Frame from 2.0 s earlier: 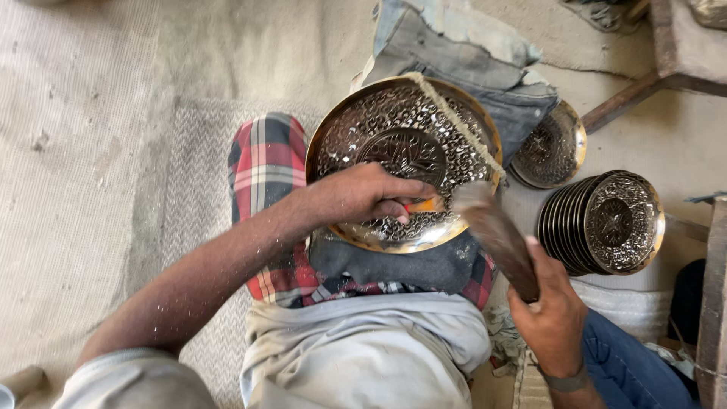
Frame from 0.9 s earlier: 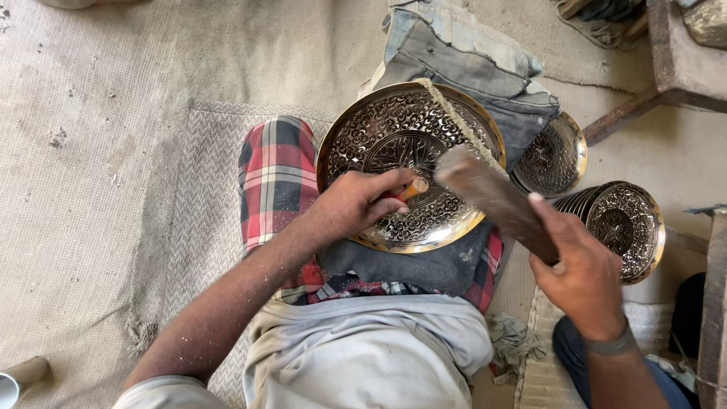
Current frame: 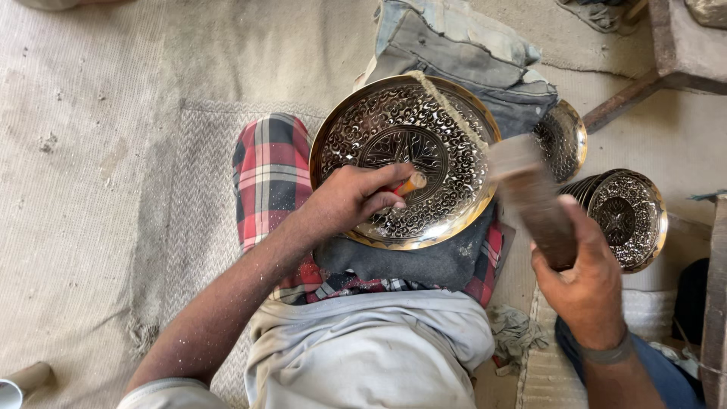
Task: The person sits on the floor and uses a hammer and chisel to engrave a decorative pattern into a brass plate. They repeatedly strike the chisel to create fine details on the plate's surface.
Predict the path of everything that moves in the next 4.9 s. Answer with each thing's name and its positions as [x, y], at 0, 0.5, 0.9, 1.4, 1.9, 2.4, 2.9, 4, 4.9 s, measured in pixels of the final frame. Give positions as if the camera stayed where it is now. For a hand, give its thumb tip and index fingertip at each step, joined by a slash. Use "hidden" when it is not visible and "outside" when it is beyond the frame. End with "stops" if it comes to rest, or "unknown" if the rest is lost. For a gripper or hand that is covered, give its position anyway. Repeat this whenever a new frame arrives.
wooden bar mallet: [543, 216] [614, 259] [561, 261] [525, 259] [544, 251] [503, 258] [540, 256] [427, 171] [477, 176]
orange-handled chisel: [406, 187] [414, 191] [422, 214] [423, 213] [421, 216] [421, 216] [420, 219] [333, 218] [337, 225]
left hand: [406, 207]/[415, 168] [412, 213]/[428, 178] [409, 233]/[442, 206] [412, 232]/[441, 205] [411, 231]/[439, 204] [411, 231]/[438, 206] [410, 231]/[438, 210] [353, 225]/[331, 209] [356, 225]/[340, 210]
right hand: [529, 253]/[569, 196] [523, 252]/[573, 219] [507, 273]/[530, 259] [510, 285]/[539, 254] [514, 275]/[536, 251] [514, 286]/[527, 255] [507, 282]/[531, 261] [452, 205]/[435, 136] [482, 168]/[439, 143]

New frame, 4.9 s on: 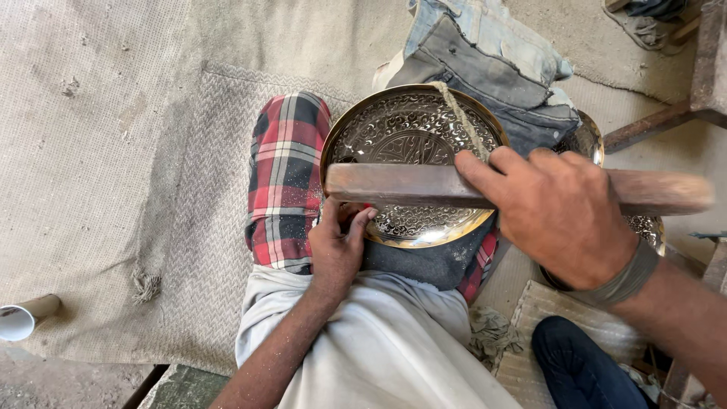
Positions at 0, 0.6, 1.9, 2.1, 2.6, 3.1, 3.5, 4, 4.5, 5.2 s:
wooden bar mallet: [500, 187] [494, 189] [504, 188] [498, 193] [490, 191] [460, 176] [462, 159] [497, 179] [512, 182] [599, 245]
orange-handled chisel: [350, 208] [351, 204] [356, 199] [358, 200] [358, 195] [357, 195] [353, 197] [336, 182] [363, 186] [410, 207]
left hand: [369, 211]/[355, 193] [370, 209]/[357, 198] [366, 211]/[346, 181] [368, 210]/[349, 182] [366, 211]/[352, 181] [368, 209]/[355, 178] [363, 211]/[347, 179] [354, 191]/[337, 168] [375, 206]/[361, 176] [404, 224]/[412, 190]
right hand: [506, 180]/[469, 148] [499, 195]/[470, 157] [507, 193]/[479, 157] [498, 195]/[477, 158] [500, 205]/[477, 160] [487, 208]/[470, 155] [484, 192]/[481, 141] [488, 219]/[524, 178] [485, 213]/[531, 189] [502, 236]/[544, 216]

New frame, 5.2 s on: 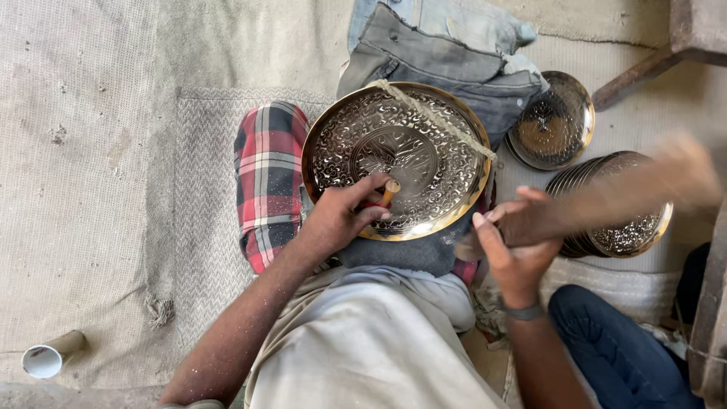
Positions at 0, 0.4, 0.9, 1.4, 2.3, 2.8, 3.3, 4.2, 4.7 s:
wooden bar mallet: [579, 207] [514, 174] [507, 195] [502, 204] [491, 215] [515, 210] [516, 190] [503, 211] [533, 201]
orange-handled chisel: [387, 195] [392, 191] [393, 190] [393, 192] [393, 189] [400, 195] [396, 186] [396, 191] [376, 176]
left hand: [385, 213]/[387, 178] [390, 212]/[390, 175] [391, 212]/[393, 174] [387, 209]/[394, 171] [387, 206]/[394, 169] [394, 211]/[401, 175] [391, 205]/[395, 170] [391, 206]/[396, 170] [383, 192]/[371, 159]
right hand: [481, 211]/[520, 185] [509, 223]/[521, 169] [506, 247]/[529, 185] [509, 244]/[522, 186] [509, 247]/[499, 190] [523, 232]/[497, 186] [514, 234]/[542, 177] [509, 250]/[532, 193] [504, 223]/[548, 184]

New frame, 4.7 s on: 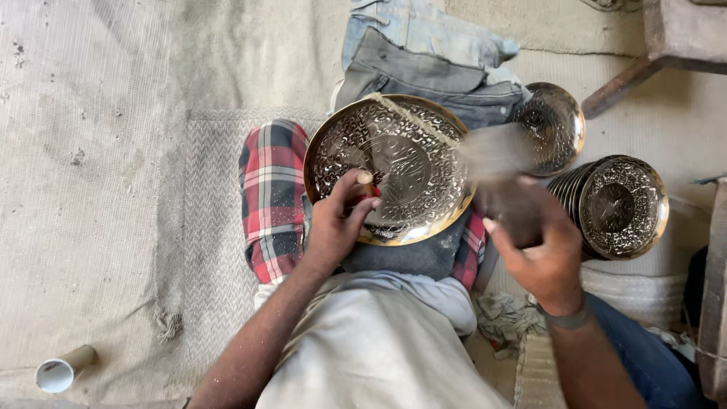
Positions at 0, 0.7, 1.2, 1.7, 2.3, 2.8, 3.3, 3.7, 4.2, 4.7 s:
wooden bar mallet: [511, 199] [480, 166] [489, 202] [499, 206] [499, 207] [494, 202] [472, 149] [469, 171] [506, 194] [515, 179]
orange-handled chisel: [367, 186] [379, 195] [381, 197] [382, 195] [383, 196] [377, 195] [373, 196] [375, 197] [376, 199] [383, 185]
left hand: [375, 202]/[362, 171] [385, 211]/[373, 179] [385, 214]/[376, 181] [382, 211]/[376, 179] [385, 211]/[378, 178] [382, 209]/[374, 182] [383, 212]/[367, 186] [384, 213]/[366, 186] [383, 213]/[368, 185] [388, 203]/[379, 172]
right hand: [488, 223]/[522, 182] [500, 211]/[497, 145] [512, 230]/[483, 176] [515, 232]/[487, 176] [521, 236]/[490, 182] [511, 226]/[482, 176] [483, 205]/[490, 135] [505, 205]/[478, 151] [519, 205]/[475, 166] [480, 229]/[508, 187]

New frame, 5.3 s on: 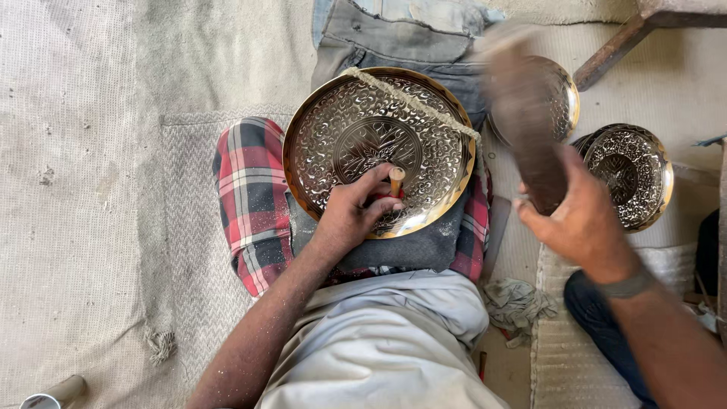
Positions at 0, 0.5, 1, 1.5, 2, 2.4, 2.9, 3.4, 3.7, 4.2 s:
wooden bar mallet: [529, 134] [499, 185] [513, 166] [545, 147] [503, 185] [561, 151] [511, 197] [509, 205] [524, 186] [507, 213]
orange-handled chisel: [395, 185] [396, 184] [398, 184] [399, 185] [402, 183] [404, 186] [401, 190] [404, 191] stops
left hand: [397, 204]/[392, 166] [399, 205]/[397, 168] [399, 207]/[397, 167] [397, 205]/[398, 168] [398, 207]/[399, 168] [399, 208]/[401, 169] [399, 210]/[400, 170] [400, 212]/[406, 172] [402, 215]/[408, 173] [403, 214]/[412, 177]
right hand: [515, 199]/[534, 154] [525, 227]/[524, 167] [521, 216]/[532, 158] [521, 214]/[536, 163] [528, 234]/[533, 170] [517, 219]/[536, 174] [531, 227]/[522, 174] [535, 251]/[529, 188] [522, 242]/[544, 176] [526, 258]/[528, 196]

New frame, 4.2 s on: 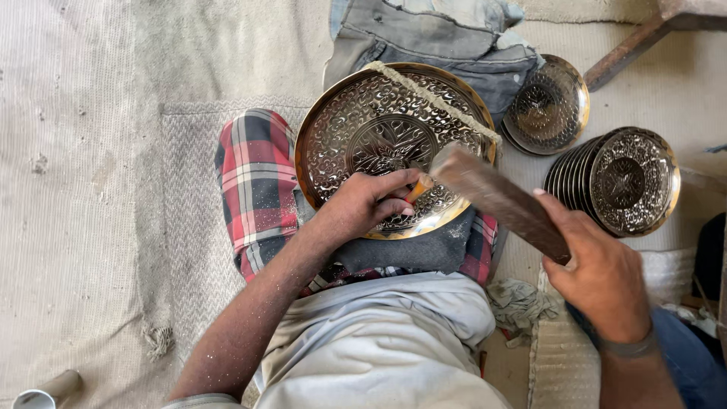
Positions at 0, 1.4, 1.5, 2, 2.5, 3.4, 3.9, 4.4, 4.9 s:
wooden bar mallet: [517, 211] [540, 185] [524, 213] [549, 193] [513, 203] [537, 194] [528, 202] [572, 158] [515, 195]
orange-handled chisel: [416, 191] [409, 190] [407, 191] [411, 191] [411, 192] [406, 185] [405, 186] [405, 180] [404, 180]
left hand: [411, 211]/[422, 173] [407, 211]/[413, 172] [406, 214]/[414, 175] [407, 214]/[416, 175] [406, 215]/[416, 176] [402, 207]/[410, 168] [402, 206]/[412, 170] [404, 200]/[406, 162] [401, 199]/[405, 162]
right hand: [535, 258]/[539, 195] [534, 232]/[556, 181] [542, 245]/[543, 198] [522, 237]/[544, 201] [526, 247]/[542, 195] [525, 244]/[552, 199] [532, 244]/[552, 191] [529, 215]/[555, 176] [542, 236]/[548, 182]

